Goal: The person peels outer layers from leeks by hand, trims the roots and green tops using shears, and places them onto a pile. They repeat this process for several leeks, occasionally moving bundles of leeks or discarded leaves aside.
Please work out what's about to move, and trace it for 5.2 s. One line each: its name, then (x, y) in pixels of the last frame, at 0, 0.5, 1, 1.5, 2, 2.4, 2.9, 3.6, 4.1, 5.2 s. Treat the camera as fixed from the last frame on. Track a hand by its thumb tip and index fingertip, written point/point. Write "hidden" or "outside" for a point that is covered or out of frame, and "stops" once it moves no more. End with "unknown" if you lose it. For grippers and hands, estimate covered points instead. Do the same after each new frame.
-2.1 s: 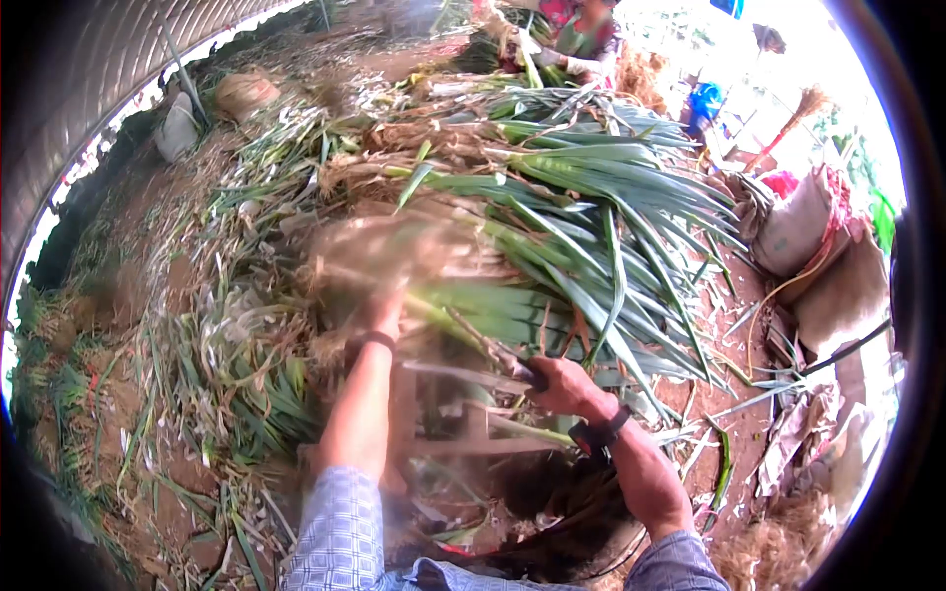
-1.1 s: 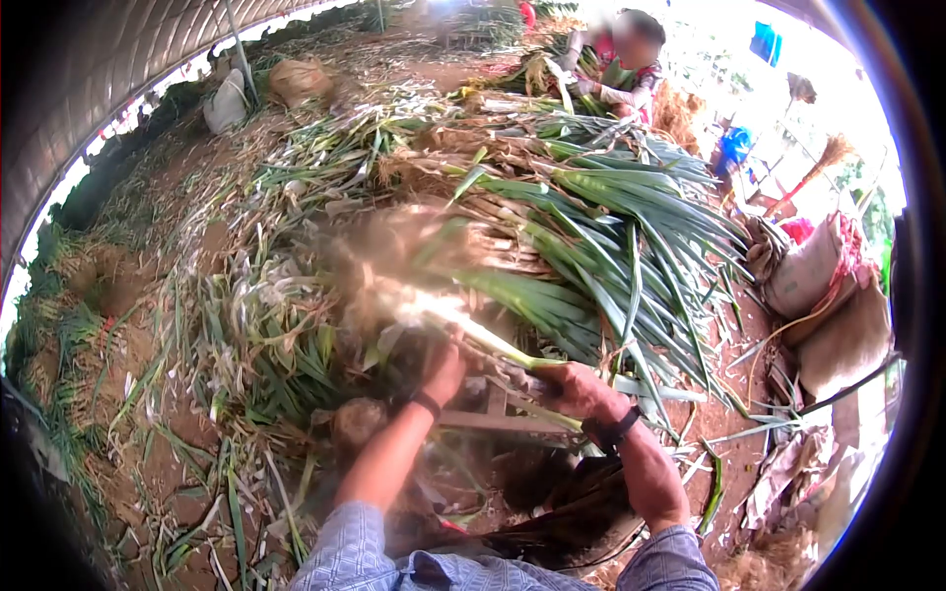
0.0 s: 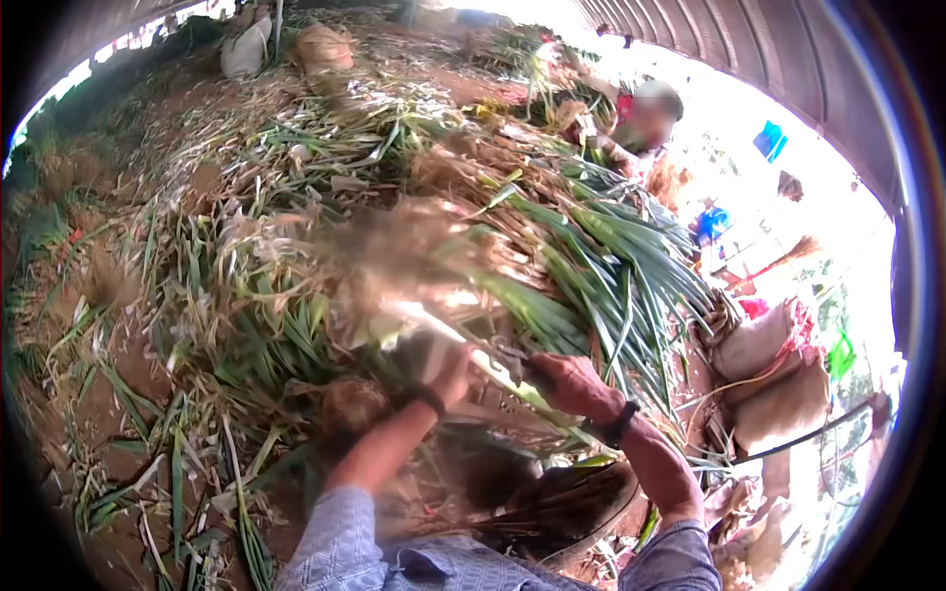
dark-handled shears: (520, 366) (501, 371) (558, 377) (561, 368) (557, 322) (558, 347) (560, 343) (570, 370) (537, 351) (503, 328)
leek with long green leaves: (480, 359) (474, 349) (432, 328) (220, 251) (136, 430) (192, 469) stops
slender leek: hidden hidden hidden hidden hidden hidden hidden (495, 319) (492, 322) (455, 311)
left hand: (477, 344)/(483, 345) (479, 367)/(488, 360) (401, 303)/(400, 292) (169, 158)/(177, 174) (138, 354)/(126, 344) (432, 276)/(432, 276) (446, 255)/(449, 262) (471, 289)/(477, 295) (467, 306)/(478, 310) (466, 322)/(473, 328)
right hand: (536, 375)/(529, 367) (521, 378)/(514, 368) (571, 393)/(561, 372) (566, 394)/(566, 375) (555, 361)/(554, 351) (563, 367)/(564, 365) (570, 366)/(566, 347) (581, 390)/(576, 375) (546, 365)/(545, 353) (513, 347)/(510, 333)

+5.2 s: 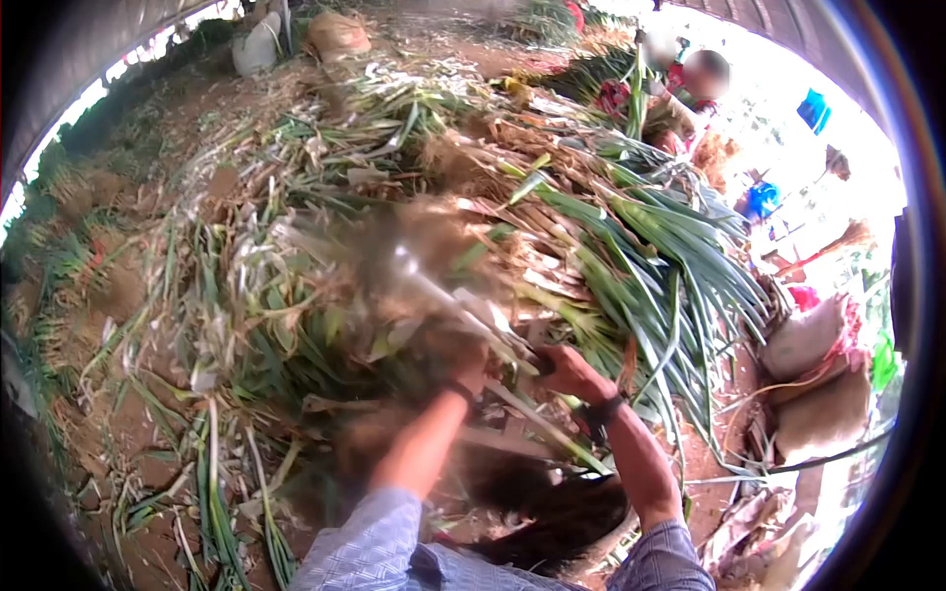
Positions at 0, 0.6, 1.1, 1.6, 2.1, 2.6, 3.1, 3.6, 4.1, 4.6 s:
dark-handled shears: (525, 355) (553, 367) (540, 357) (527, 400) (547, 380) (567, 367) (596, 360) (616, 357) (596, 397) (669, 378)
slender leek: (476, 325) (479, 338) (472, 351) (361, 315) (86, 351) (210, 459) stops
bundle of leeks: hidden hidden hidden hidden hidden (543, 319) (556, 313) (591, 342) (551, 381) (253, 170)
left hand: (488, 339)/(496, 346) (479, 300)/(483, 307) (480, 306)/(486, 325) (257, 226)/(271, 226) (71, 298)/(61, 285) (472, 328)/(464, 297) (498, 317)/(502, 290) (524, 354)/(524, 332) (355, 328)/(381, 310) unknown
right hand: (535, 379)/(534, 360) (561, 400)/(558, 383) (549, 391)/(550, 354) (547, 422)/(533, 398) (559, 402)/(561, 390) (574, 397)/(574, 377) (602, 385)/(601, 376) (617, 394)/(619, 377) (604, 430)/(601, 405) (649, 423)/(657, 411)

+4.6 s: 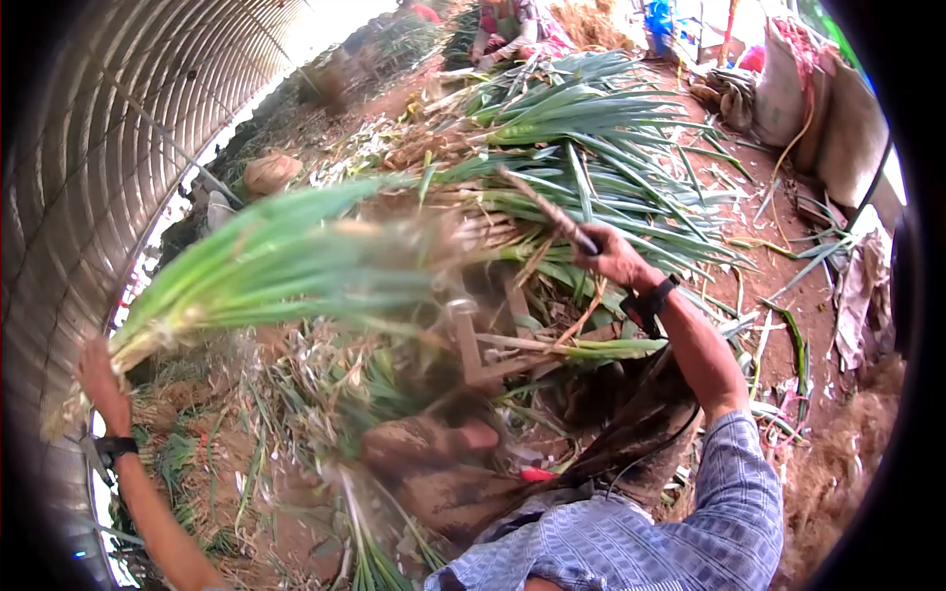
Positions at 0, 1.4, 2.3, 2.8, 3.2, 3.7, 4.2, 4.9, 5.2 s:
dark-handled shears: (559, 219) (530, 326) (524, 307) (556, 309) (543, 307) (539, 292) (522, 276) (460, 303) (441, 309)
bundle of leeks: (236, 281) (485, 311) (496, 324) stops
thick leek: hidden hidden (472, 296) (491, 303) (492, 301) (476, 278) (473, 276) (437, 299) (438, 301)
left hand: (110, 374)/(95, 331) (444, 319)/(442, 316) (464, 301)/(476, 296) (457, 296)/(450, 297) (455, 297)/(456, 298) (438, 263)/(448, 263) (446, 270)/(453, 266) (446, 298)/(448, 300) (449, 306)/(449, 306)
right hand: (576, 262)/(576, 249) (548, 331)/(546, 320) (543, 323)/(534, 308) (580, 325)/(575, 308) (570, 320)/(556, 305) (557, 304)/(545, 288) (535, 290)/(528, 277) (484, 311)/(476, 296) (459, 315)/(457, 299)

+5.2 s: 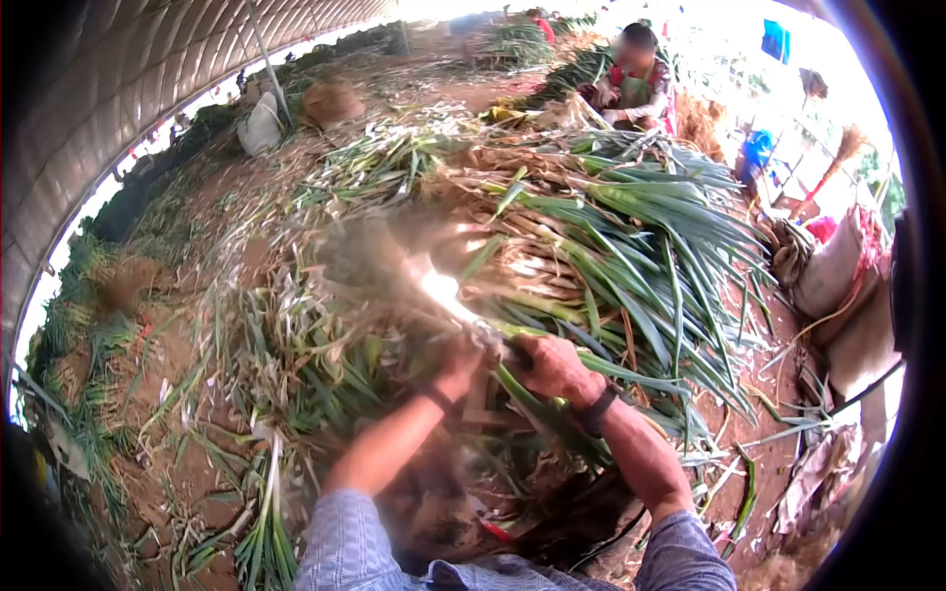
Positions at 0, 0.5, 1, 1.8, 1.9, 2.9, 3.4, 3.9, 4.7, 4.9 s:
dark-handled shears: (497, 346) (547, 352) (586, 411) (558, 400) (564, 395) (581, 412) (572, 405) (565, 385) (555, 369) (552, 368)
thick leek: (476, 325) (487, 331) (483, 360) (479, 362) (482, 363) (494, 390) (492, 384) (498, 365) (500, 361) (505, 372)
left hand: (485, 336)/(484, 335) (449, 300)/(455, 297) (422, 289)/(440, 296) (452, 290)/(467, 297) (461, 294)/(469, 297) (474, 361)/(464, 338) (476, 357)/(479, 357) (483, 323)/(490, 321) (458, 291)/(481, 300) (461, 293)/(492, 316)
right hand: (515, 361)/(516, 343) (561, 368)/(558, 351) (606, 426)/(593, 408) (583, 413)/(570, 396) (585, 413)/(573, 395) (597, 429)/(591, 411) (592, 421)/(587, 407) (579, 400)/(578, 385) (565, 382)/(568, 365) (558, 384)/(561, 361)

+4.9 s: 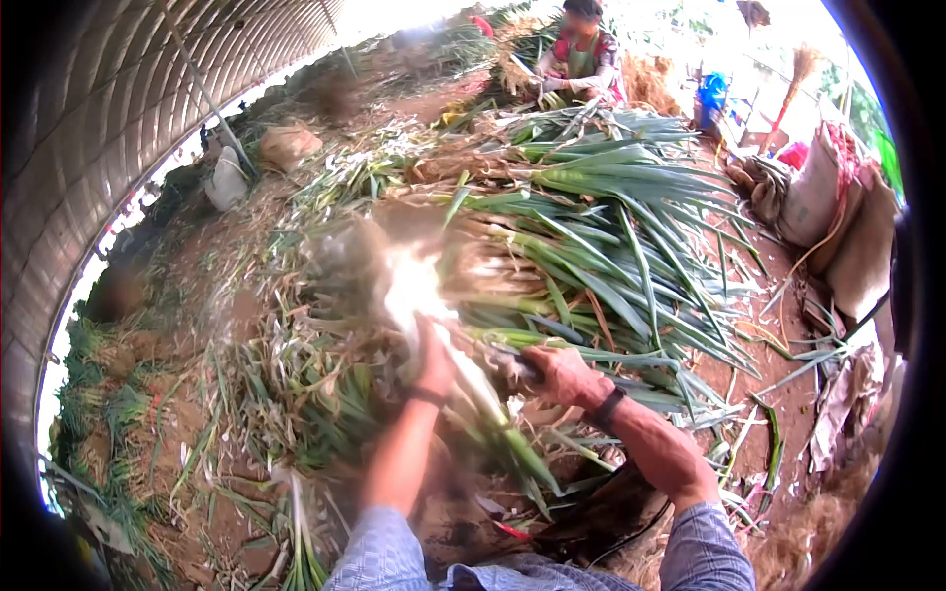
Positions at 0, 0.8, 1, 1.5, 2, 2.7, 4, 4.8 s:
thick leek: (473, 378) (472, 378) (472, 379) (471, 380) (469, 380) (453, 390) (443, 405) (457, 400)
left hand: (414, 311)/(449, 326) (442, 326)/(452, 332) (438, 327)/(442, 333) (444, 337)/(441, 336) (443, 309)/(445, 308) (369, 288)/(423, 305) (396, 303)/(400, 300) (405, 316)/(428, 310)
right hand: (524, 381)/(522, 358) (535, 381)/(544, 366) (534, 382)/(541, 368) (533, 387)/(540, 373) (543, 375)/(540, 360) (532, 386)/(527, 361) (521, 387)/(510, 366) (540, 399)/(527, 372)

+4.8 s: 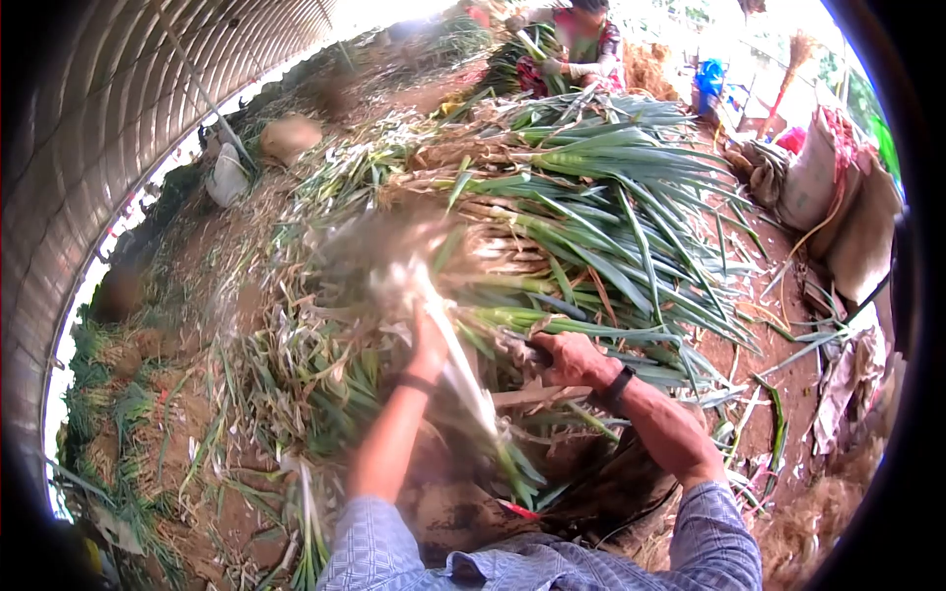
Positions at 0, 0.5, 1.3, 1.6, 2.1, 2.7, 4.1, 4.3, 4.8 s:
dark-handled shears: (525, 352) (539, 357) (552, 351) (551, 354) (564, 333) (581, 333) (550, 353) (540, 346) (518, 342)
thick leek: (464, 377) (473, 401) (196, 392) (265, 456) (314, 518) stops
leek with white stalk: (503, 318) (503, 318) (503, 318) (503, 318) (473, 307) (501, 301) (501, 353) (492, 348) (492, 353)
left hand: (412, 294)/(434, 289) (457, 345)/(462, 348) (162, 279)/(165, 285) (252, 372)/(251, 369) (449, 316)/(452, 320) (480, 303)/(484, 301) (469, 337)/(479, 333) (475, 336)/(481, 336) (481, 342)/(485, 344)
right hand: (545, 371)/(533, 346) (555, 375)/(546, 356) (574, 367)/(572, 354) (570, 368)/(565, 354) (582, 354)/(583, 342) (597, 350)/(588, 334) (555, 366)/(552, 353) (544, 358)/(542, 347) (522, 352)/(519, 336)

